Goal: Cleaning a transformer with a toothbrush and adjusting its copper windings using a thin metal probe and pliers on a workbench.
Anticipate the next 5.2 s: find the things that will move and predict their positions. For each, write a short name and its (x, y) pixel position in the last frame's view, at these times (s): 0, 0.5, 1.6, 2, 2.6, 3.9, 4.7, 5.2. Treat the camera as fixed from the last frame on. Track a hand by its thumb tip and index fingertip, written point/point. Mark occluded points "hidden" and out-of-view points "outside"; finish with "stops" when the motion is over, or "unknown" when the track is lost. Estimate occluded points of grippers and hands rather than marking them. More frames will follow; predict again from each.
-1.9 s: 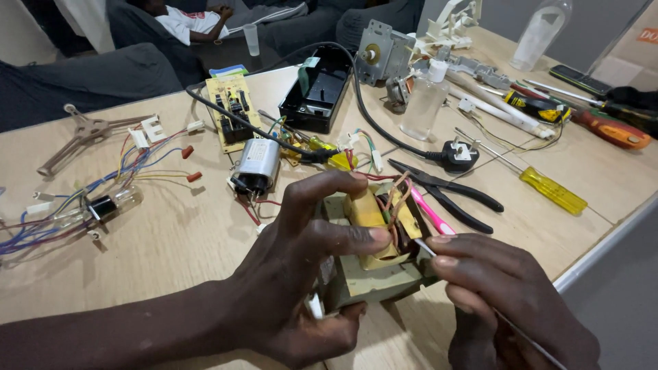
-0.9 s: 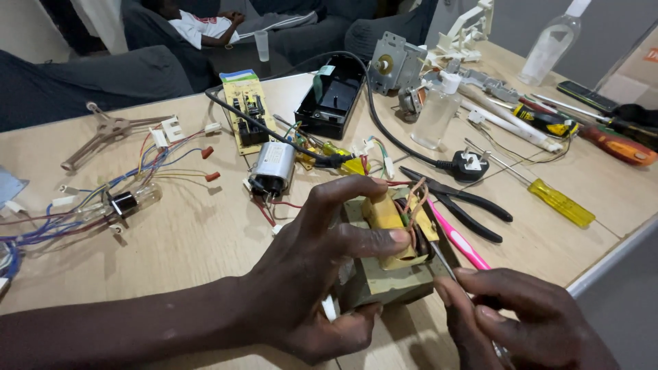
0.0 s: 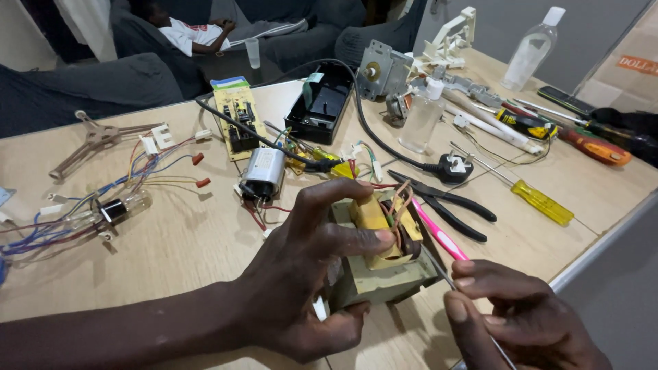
transformer with yellow-wrapped windings: (382, 251) (385, 248) (385, 247) (384, 248) (385, 247) (371, 265) (362, 264) (372, 264)
thin metal probe: (467, 305) (442, 304) (440, 305) (446, 304) (447, 309) (420, 250) (428, 241) (428, 241)
left hand: (355, 306)/(380, 241) (354, 306)/(381, 240) (358, 304)/(385, 239) (358, 306)/(386, 239) (356, 305)/(384, 240) (331, 305)/(356, 245) (326, 299)/(345, 206) (344, 297)/(386, 205)
right hand: (450, 307)/(473, 312) (443, 301)/(454, 311) (431, 311)/(447, 297) (455, 322)/(461, 297) (442, 296)/(452, 305) (442, 256)/(434, 228) (372, 181)/(355, 186) (426, 161)/(407, 152)

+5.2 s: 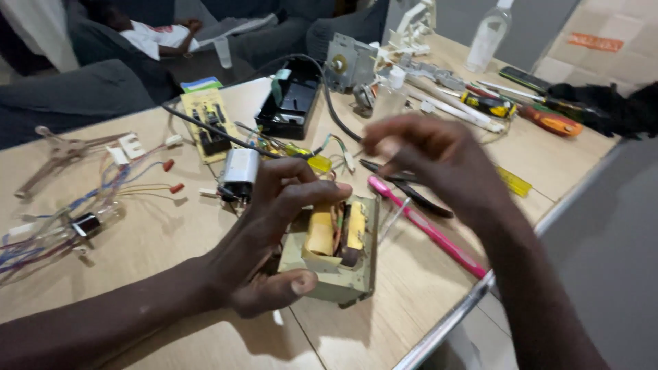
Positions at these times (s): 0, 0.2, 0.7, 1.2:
right hand: (383, 148)/(367, 141) (504, 116)/(488, 112) (477, 156)/(474, 151) (440, 187)/(442, 193)

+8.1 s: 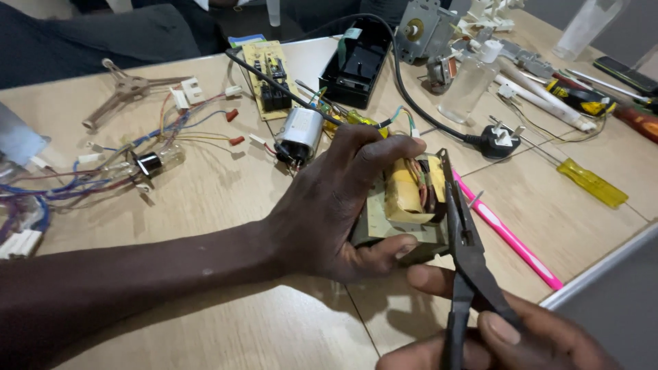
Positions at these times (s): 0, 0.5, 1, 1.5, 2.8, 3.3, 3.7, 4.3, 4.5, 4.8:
transformer with yellow-wrapped windings: (409, 206) (412, 207) (392, 220) (399, 220) (413, 185) (405, 178) stops
black needle-nose pliers: (471, 267) (469, 286) (554, 236) (519, 224) (498, 155) (480, 166) (474, 157) (475, 162) (477, 165) (480, 167)
left hand: (411, 240)/(413, 145) (411, 238)/(417, 142) (352, 222)/(411, 149) (356, 214)/(413, 156) (417, 228)/(404, 137) (401, 220)/(397, 129) (394, 218)/(391, 132) stops
right hand: (478, 311)/(409, 282) (509, 313)/(440, 290) (571, 258)/(510, 229) (536, 237)/(508, 247) (496, 163)/(486, 114) (499, 163)/(477, 118) (484, 148)/(463, 115) (460, 142)/(479, 145) (470, 129)/(490, 142) (477, 126)/(506, 144)

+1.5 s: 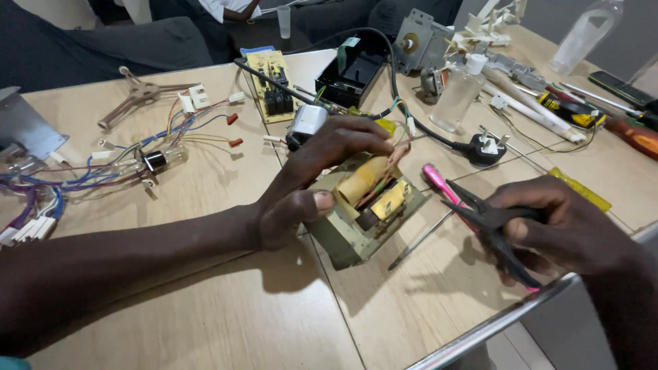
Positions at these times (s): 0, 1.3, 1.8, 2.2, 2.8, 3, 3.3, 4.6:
transformer with yellow-wrapped windings: (368, 206) (389, 180) (383, 174) (382, 174) (380, 177) (383, 175) (385, 177) (376, 176)
black needle-nose pliers: (491, 220) (473, 157) (458, 167) (454, 159) (456, 164) (459, 167) (461, 169) (483, 177)
left hand: (326, 196)/(385, 152) (394, 220)/(380, 136) (380, 213)/(375, 129) (375, 212)/(370, 132) (375, 214)/(367, 136) (375, 214)/(368, 136) (375, 216)/(369, 136) (376, 216)/(362, 137)
right hand: (503, 230)/(483, 243) (473, 164)/(460, 118) (477, 165)/(453, 122) (465, 151)/(442, 119) (443, 145)/(460, 148) (452, 133)/(471, 145) (457, 130)/(485, 148) (483, 170)/(472, 148)

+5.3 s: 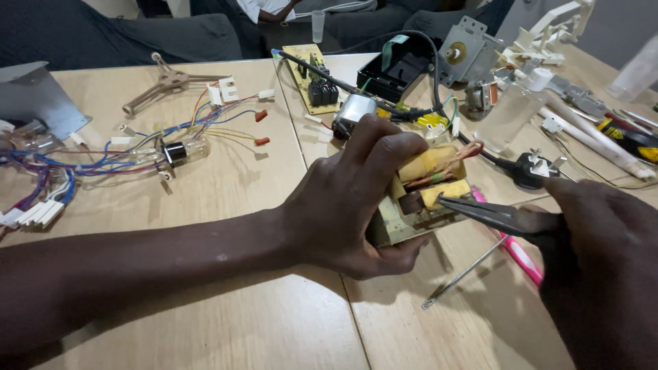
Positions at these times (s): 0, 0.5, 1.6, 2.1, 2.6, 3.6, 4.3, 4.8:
transformer with yellow-wrapped windings: (431, 192) (428, 191) (429, 194) (447, 189) (452, 189) (449, 191) (456, 196) (460, 200)
black needle-nose pliers: (514, 221) (512, 203) (492, 213) (597, 351) (486, 292) (423, 255) (438, 248) (469, 239)
left hand: (425, 241)/(423, 144) (426, 241)/(423, 143) (429, 239)/(423, 144) (447, 240)/(436, 141) (447, 236)/(442, 139) (416, 207)/(435, 151) (421, 201)/(447, 154) (413, 198)/(448, 159)
right hand: (532, 210)/(543, 180) (536, 189)/(538, 160) (497, 197)/(530, 213) (579, 253)/(494, 290) (466, 317)/outside (395, 244)/(346, 273) (409, 226)/(387, 305) (450, 236)/(436, 339)

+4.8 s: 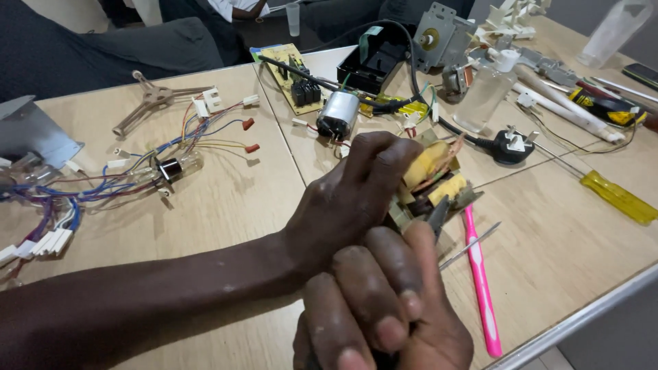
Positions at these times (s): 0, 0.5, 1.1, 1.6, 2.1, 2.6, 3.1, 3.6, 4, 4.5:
transformer with yellow-wrapped windings: (432, 185) (415, 184) stops
black needle-nose pliers: (436, 221) (498, 204) (545, 191) (503, 175) (498, 175) (496, 166) (494, 174) (490, 171) (523, 170) (492, 186)
left hand: (391, 187)/(417, 149) (417, 235)/(399, 140) (409, 235)/(403, 142) (406, 237)/(404, 142) (411, 235)/(405, 140) stops

